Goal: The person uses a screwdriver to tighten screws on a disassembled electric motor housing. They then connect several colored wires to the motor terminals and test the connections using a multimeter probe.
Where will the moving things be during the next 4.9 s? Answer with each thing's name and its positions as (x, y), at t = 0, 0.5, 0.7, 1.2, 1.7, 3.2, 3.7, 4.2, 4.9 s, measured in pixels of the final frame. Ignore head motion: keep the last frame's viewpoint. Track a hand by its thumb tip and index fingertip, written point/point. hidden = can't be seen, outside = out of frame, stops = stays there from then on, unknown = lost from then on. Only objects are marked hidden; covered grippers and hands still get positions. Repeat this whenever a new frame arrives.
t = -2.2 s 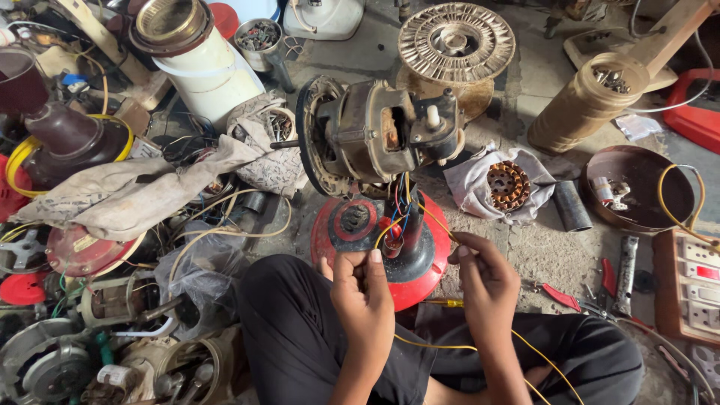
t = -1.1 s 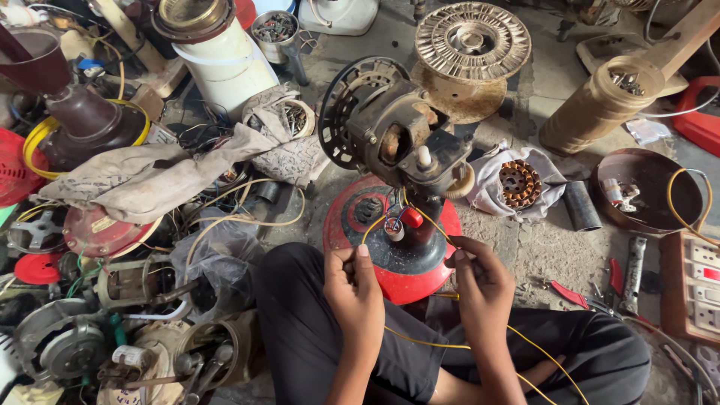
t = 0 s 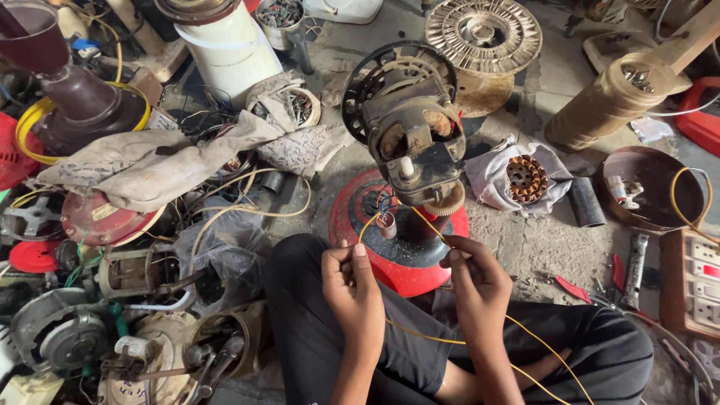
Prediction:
yellow test wire: (360, 237) (358, 236) (355, 234) (358, 236) (369, 237) (412, 230) (420, 224) (428, 222) (428, 217)
yellow test wire: (443, 239) (439, 241) (439, 241) (442, 242) (453, 243) (473, 233) (481, 228) (485, 224) (485, 223)
left hand: (360, 249)/(362, 259) (357, 245)/(359, 253) (355, 244)/(358, 252) (359, 245)/(361, 254) (368, 246)/(371, 252) (414, 242)/(409, 251) (420, 234)/(418, 242) (429, 234)/(426, 245) (427, 226)/(425, 237)
right hand: (455, 254)/(451, 239) (451, 256)/(446, 242) (452, 256)/(446, 243) (452, 257)/(448, 243) (462, 257)/(457, 244) (482, 250)/(478, 236) (491, 244)/(487, 232) (495, 238)/(490, 226) (495, 237)/(491, 225)

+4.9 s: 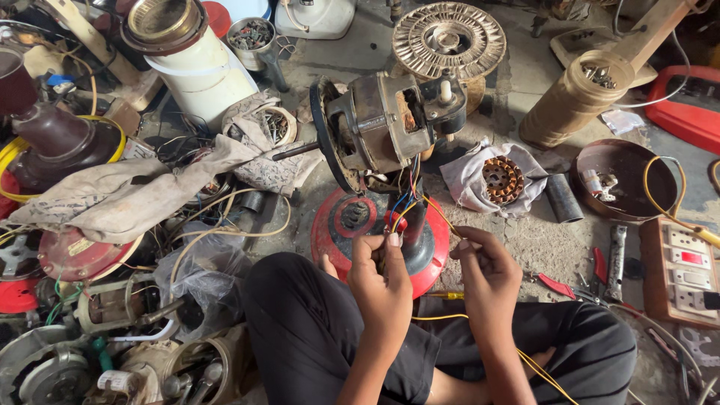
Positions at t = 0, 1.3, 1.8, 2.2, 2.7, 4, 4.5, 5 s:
yellow test wire: (395, 228) (379, 227) (377, 225) (372, 226) (374, 224) (379, 226) (383, 224) (372, 228)
left hand: (394, 237)/(394, 249) (381, 237)/(382, 245) (380, 236)/(380, 245) (373, 236)/(373, 244) (378, 231)/(375, 240) (381, 234)/(380, 243) (380, 231)/(384, 238) (371, 234)/(381, 244)
right hand: (465, 243)/(460, 231) (462, 250)/(458, 236) (460, 251)/(455, 237) (459, 251)/(454, 239) (457, 253)/(452, 239) stops

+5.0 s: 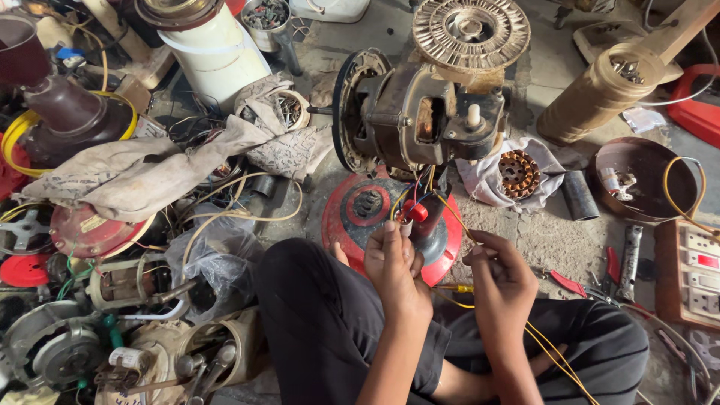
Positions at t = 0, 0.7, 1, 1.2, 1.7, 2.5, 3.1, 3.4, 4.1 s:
yellow test wire: (391, 217) (390, 221) (392, 230) (402, 223) (401, 216) (399, 214) (401, 214) (400, 212) (407, 213)
yellow test wire: (468, 233) (482, 245) (484, 246) (486, 246) (481, 251) (464, 246) (475, 243) (478, 241) (482, 237)
left hand: (389, 223)/(399, 234) (389, 228)/(397, 233) (390, 237)/(392, 250) (401, 232)/(403, 244) (399, 222)/(405, 234) (397, 222)/(404, 234) (398, 221)/(404, 233) (398, 220)/(404, 230) (405, 222)/(410, 232)
right hand: (476, 251)/(475, 235) (488, 264)/(488, 249) (491, 265)/(490, 251) (492, 265)/(492, 250) (490, 269)/(489, 253) (477, 266)/(474, 250) (485, 262)/(484, 246) (485, 260)/(484, 244) (489, 255)/(489, 238)

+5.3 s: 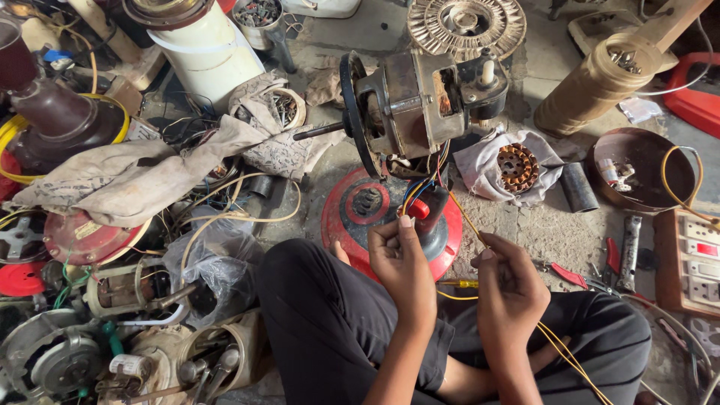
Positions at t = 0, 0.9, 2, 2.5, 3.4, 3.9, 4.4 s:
yellow test wire: (404, 211) (407, 213) (408, 213) (400, 214) (384, 217) (376, 214) (373, 212)
yellow test wire: (479, 235) (480, 241) (476, 240) (463, 248) (439, 258) (425, 245) (424, 242)
left hand: (405, 221)/(407, 228) (407, 223)/(409, 229) (409, 224)/(411, 230) (402, 224)/(404, 228) (384, 228)/(388, 230) (375, 222)/(379, 224) (372, 221)/(377, 224)
right hand: (487, 253)/(486, 236) (488, 260)/(489, 244) (484, 260)/(484, 242) (472, 267)/(472, 251) (453, 276)/(451, 256) (439, 267)/(435, 248) (439, 262)/(435, 244)

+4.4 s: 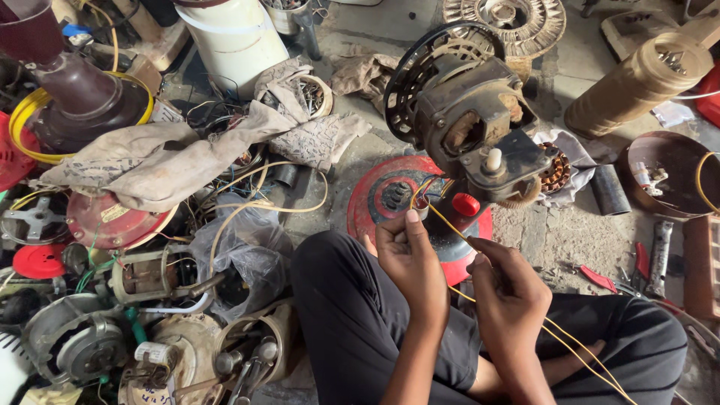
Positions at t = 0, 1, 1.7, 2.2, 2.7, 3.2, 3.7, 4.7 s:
yellow test wire: (412, 206) (407, 204) (404, 211) (408, 208) (415, 213) (418, 212) (418, 211) (604, 307)
yellow test wire: (466, 239) (459, 240) (456, 242) (462, 239) (485, 271) (506, 262) (515, 245) (613, 310)
left hand: (411, 215)/(414, 218) (405, 213)/(410, 217) (403, 220)/(409, 224) (407, 220)/(411, 219) (414, 224)/(417, 227) (417, 224)/(419, 229) (420, 223)/(424, 229) (612, 322)/(605, 319)
right hand: (481, 260)/(477, 241) (474, 263)/(472, 244) (469, 263)/(467, 244) (475, 260)/(475, 242) (504, 289)/(501, 271) (519, 282)/(518, 262) (531, 265)/(528, 247) (594, 333)/(601, 331)

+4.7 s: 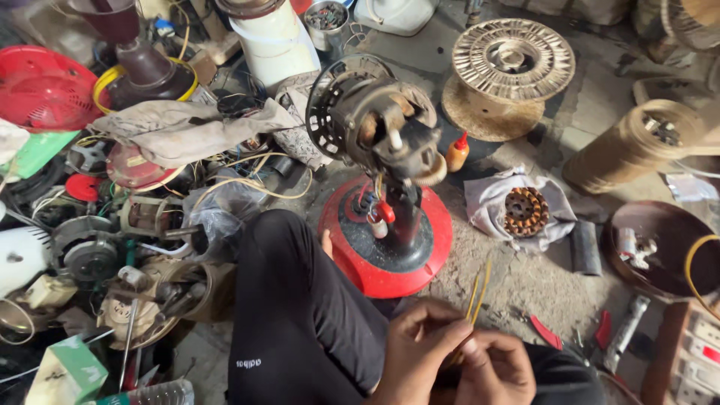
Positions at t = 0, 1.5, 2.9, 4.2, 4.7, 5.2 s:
yellow test wire: (468, 315) (517, 174) (442, 316) stops
yellow test wire: (475, 317) (520, 176) (447, 318) stops
small white cylindrical capacitor with leads: (378, 225) hidden hidden (381, 245) (412, 273) (438, 298)
left hand: (466, 329)/(460, 326) (503, 177)/(493, 167) (319, 230)/(323, 216) (340, 201)/(342, 203) (329, 195)/(335, 197) (294, 207)/(311, 201)
right hand: (470, 342)/(476, 340) (584, 362)/(574, 340) (330, 241)/(336, 233) (346, 260)/(340, 263) (371, 288)/(365, 292) (415, 276)/(411, 274)

